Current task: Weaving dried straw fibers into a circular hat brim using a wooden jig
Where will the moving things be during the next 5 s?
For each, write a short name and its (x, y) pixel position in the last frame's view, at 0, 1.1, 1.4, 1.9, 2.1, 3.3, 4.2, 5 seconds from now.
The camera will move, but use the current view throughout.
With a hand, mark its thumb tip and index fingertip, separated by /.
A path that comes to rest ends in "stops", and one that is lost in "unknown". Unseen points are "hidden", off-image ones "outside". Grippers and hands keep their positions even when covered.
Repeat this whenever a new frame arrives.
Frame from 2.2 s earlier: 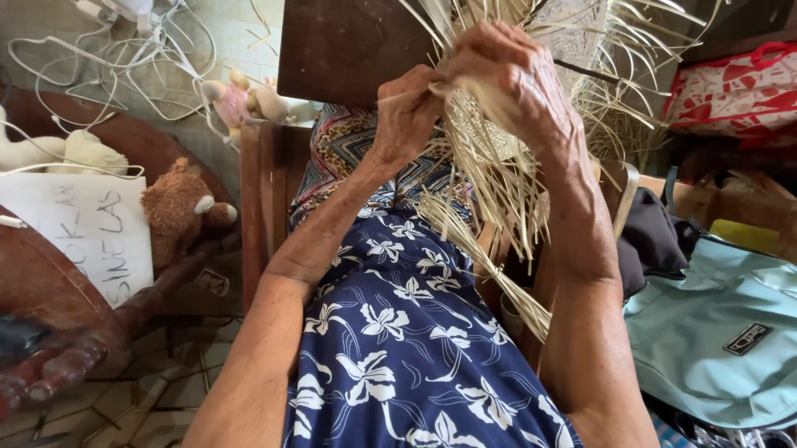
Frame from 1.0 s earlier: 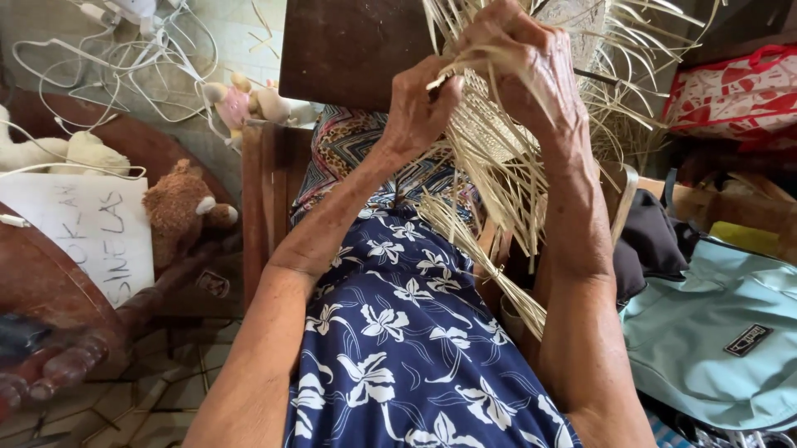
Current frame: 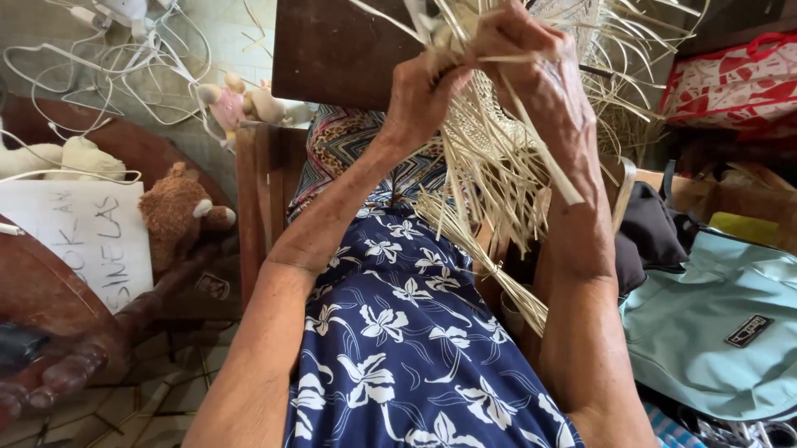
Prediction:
single dried straw strand: hidden hidden hidden (521, 88) (566, 170) (486, 140) hidden (514, 75)
left hand: (459, 63)/(466, 62) (468, 52)/(469, 52) (468, 49)/(453, 78) (465, 54)/(443, 86) (468, 54)/(444, 80) (472, 158)/(469, 136) (422, 147)/(420, 162) (391, 116)/(395, 131)
right hand: (483, 55)/(479, 36) (495, 31)/(498, 38) (484, 73)/(496, 81) (511, 116)/(519, 124) (571, 178)/(571, 192) (502, 124)/(486, 133) unknown

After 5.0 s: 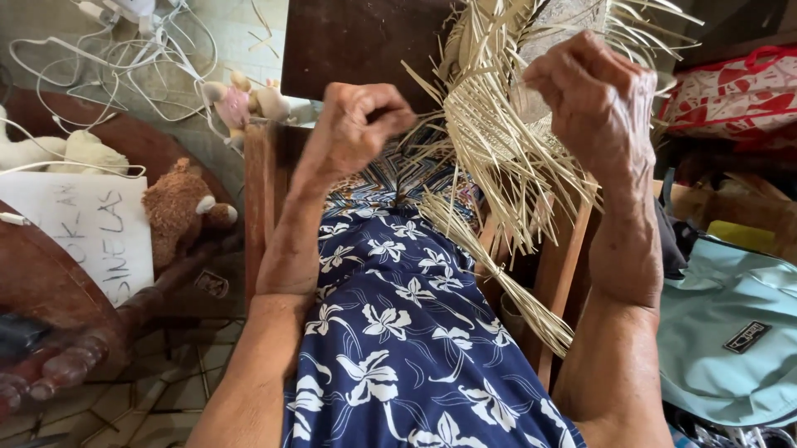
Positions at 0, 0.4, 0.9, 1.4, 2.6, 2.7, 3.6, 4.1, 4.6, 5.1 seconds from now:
single dried straw strand: (529, 72) (487, 75) (462, 82) hidden hidden hidden hidden hidden hidden hidden
left hand: (406, 110)/(410, 125) (404, 108)/(404, 118) (437, 95)/(439, 92) (442, 88)/(442, 100) (439, 89)/(443, 100) (439, 90)/(440, 99) (443, 93)/(447, 96) (444, 87)/(448, 91) (434, 80)/(446, 84) (435, 81)/(454, 74)
right hand: (531, 59)/(536, 74) (476, 72)/(486, 84) (460, 71)/(481, 80) (511, 29)/(534, 22) (474, 79)/(473, 80) (448, 90)/(454, 85) (484, 72)/(485, 80) (453, 91)/(451, 82) (474, 83)/(464, 59) (445, 50)/(457, 58)

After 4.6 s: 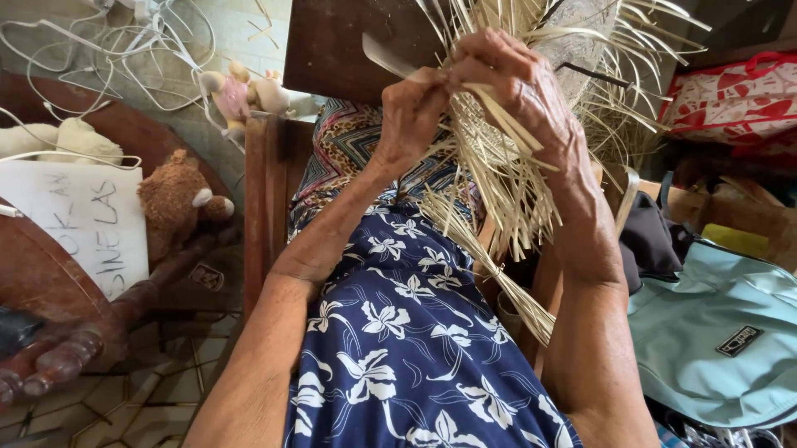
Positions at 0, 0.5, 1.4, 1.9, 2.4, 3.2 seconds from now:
partly woven straw hat on a round wooden jig: (528, 80) (529, 81) (529, 83) (529, 83) (537, 87) (545, 82)
left hand: (440, 80)/(451, 84) (441, 81)/(460, 74) (460, 69)/(458, 80) (461, 74)/(447, 93) (466, 72)/(438, 98) (506, 55)/(483, 61)
right hand: (482, 85)/(472, 60) (452, 50)/(464, 59) (490, 58)/(492, 66) (499, 117)/(504, 133) (570, 197)/(566, 203) (603, 108)/(642, 64)

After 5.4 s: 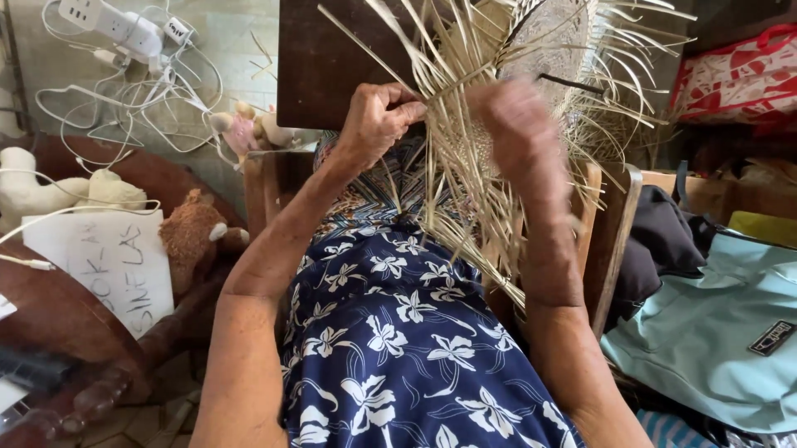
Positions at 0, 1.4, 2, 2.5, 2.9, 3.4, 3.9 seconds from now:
partly woven straw hat on a round wooden jig: (508, 87) (527, 89) (531, 82) (527, 86) (519, 91) (521, 90) (527, 86)
left hand: (425, 110)/(425, 114) (434, 119)/(437, 118) (439, 118)/(440, 120) (441, 119)/(444, 120) (446, 119)/(443, 115) (435, 124)/(442, 112) (450, 109)/(450, 119)
right hand: (501, 102)/(497, 86) (427, 98)/(432, 96) (433, 110)/(437, 112) (441, 117)/(439, 110) (445, 98)/(439, 91) (446, 109)/(443, 99) (461, 118)/(459, 104)

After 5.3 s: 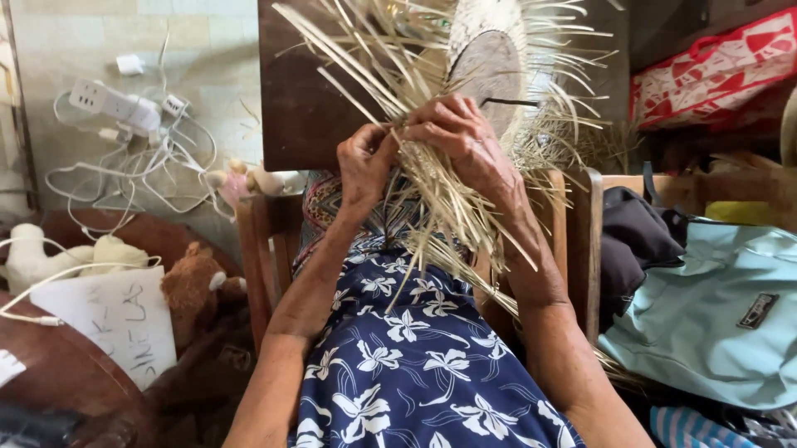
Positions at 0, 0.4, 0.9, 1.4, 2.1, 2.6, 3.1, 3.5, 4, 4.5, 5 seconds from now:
left hand: (404, 133)/(401, 139) (407, 124)/(411, 137) (401, 135)/(401, 131) (398, 144)/(398, 156) (387, 136)/(395, 132) (401, 132)/(405, 141) (402, 144)/(408, 141) (410, 133)/(412, 131) (415, 130)/(418, 124) (418, 141)/(415, 128) (416, 125)/(415, 126)
right hand: (408, 146)/(408, 139) (405, 143)/(408, 134) (397, 142)/(398, 127) (408, 133)/(405, 126) (403, 108)/(396, 109) (440, 125)/(432, 123) (410, 118)/(408, 117) (409, 133)/(415, 127) (422, 131)/(431, 117) (409, 105)/(424, 106) (419, 127)/(430, 113)

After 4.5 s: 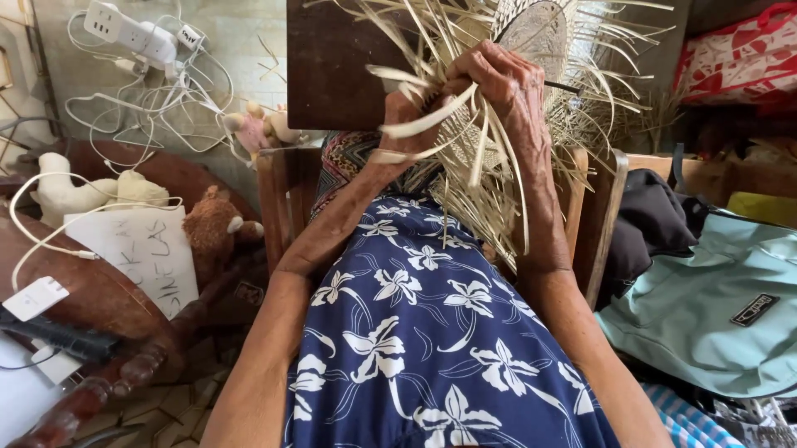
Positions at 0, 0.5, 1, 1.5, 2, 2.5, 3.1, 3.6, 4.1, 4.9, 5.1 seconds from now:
left hand: (445, 115)/(444, 101) (444, 94)/(443, 96) (445, 95)/(448, 88) (446, 93)/(452, 82) (445, 97)/(425, 79) (417, 85)/(441, 71) (461, 84)/(466, 90) (465, 78)/(470, 84) (448, 80)/(440, 62) (427, 78)/(459, 70) (424, 78)/(463, 74)
right hand: (441, 77)/(456, 79) (447, 96)/(461, 83) (455, 70)/(451, 72) (462, 87)/(457, 73) (455, 102)/(462, 94) (462, 67)/(464, 69) (470, 53)/(471, 55) (478, 55)/(481, 41) (474, 94)/(483, 86) (473, 80)/(487, 76) (485, 78)/(489, 75)

